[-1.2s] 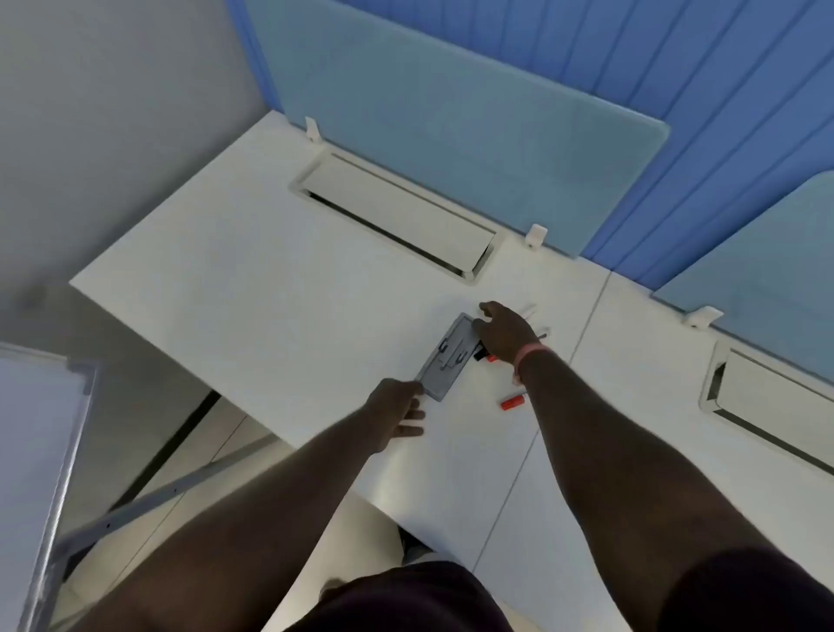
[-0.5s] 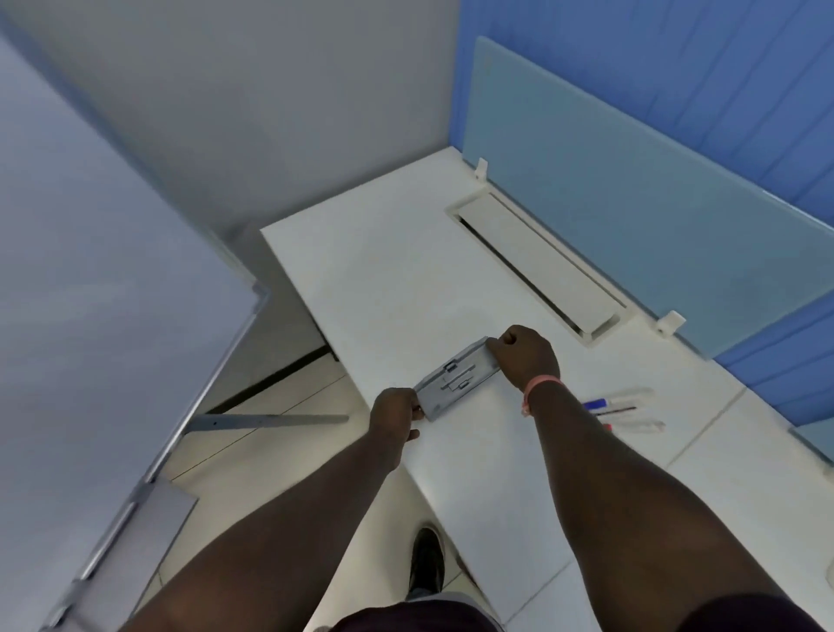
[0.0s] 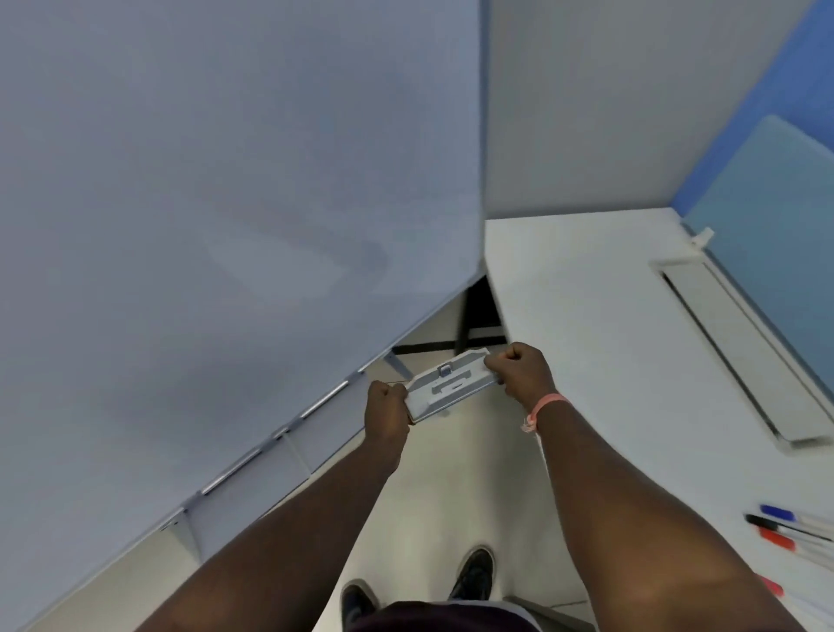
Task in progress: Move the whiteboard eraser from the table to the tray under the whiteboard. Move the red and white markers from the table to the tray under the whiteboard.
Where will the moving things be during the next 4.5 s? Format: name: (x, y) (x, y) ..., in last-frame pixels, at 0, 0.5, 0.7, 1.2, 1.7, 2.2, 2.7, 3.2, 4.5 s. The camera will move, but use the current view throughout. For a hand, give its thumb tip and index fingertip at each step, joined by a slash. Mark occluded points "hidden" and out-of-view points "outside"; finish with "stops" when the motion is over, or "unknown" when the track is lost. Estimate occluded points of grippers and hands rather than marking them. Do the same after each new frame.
grey whiteboard eraser: (450, 383) (317, 421) (270, 458) (245, 480) stops
white marker with red cap: (798, 547) (798, 547) (798, 547) (798, 547) (798, 547) (798, 547) (798, 547) outside (452, 387)
white marker with red cap: (792, 598) (792, 598) (792, 598) (792, 598) (792, 598) (792, 598) (792, 598) (812, 613) (441, 419)
left hand: (400, 393)/(399, 397) (265, 432)/(267, 449) (211, 465)/(219, 485) (222, 480)/(210, 487) (408, 432)/(401, 434) (645, 501)/(649, 496) (795, 562)/(815, 555) (785, 567)/(805, 555) (417, 411)/(429, 384)
right hand: (486, 368)/(502, 371) (354, 401)/(374, 398) (320, 430)/(339, 431) (307, 440)/(320, 446) (426, 405)/(424, 414) (708, 484)/(701, 487) (825, 606)/(815, 601) (814, 602)/outside (449, 401)/(467, 393)

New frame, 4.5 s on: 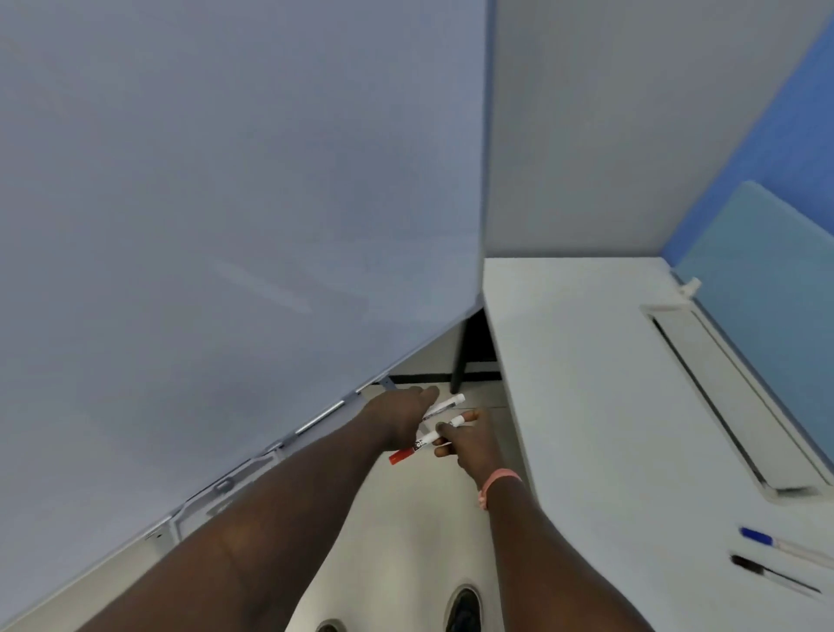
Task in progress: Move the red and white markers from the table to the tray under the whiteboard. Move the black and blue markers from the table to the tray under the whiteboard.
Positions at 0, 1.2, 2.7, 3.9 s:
white marker with red cap: (439, 408) (327, 421) stops
white marker with red cap: (427, 439) (338, 422) stops
black-capped marker: (775, 575) (775, 575) (760, 584) (488, 434)
white marker with blue cap: (786, 546) (786, 546) (811, 555) (498, 382)
left hand: (406, 434)/(420, 407) (417, 429)/(438, 421) (782, 546)/(785, 544) (473, 401)/(480, 390)
right hand: (437, 425)/(456, 419) (458, 420)/(467, 416) (790, 582)/(795, 591) (499, 425)/(510, 423)

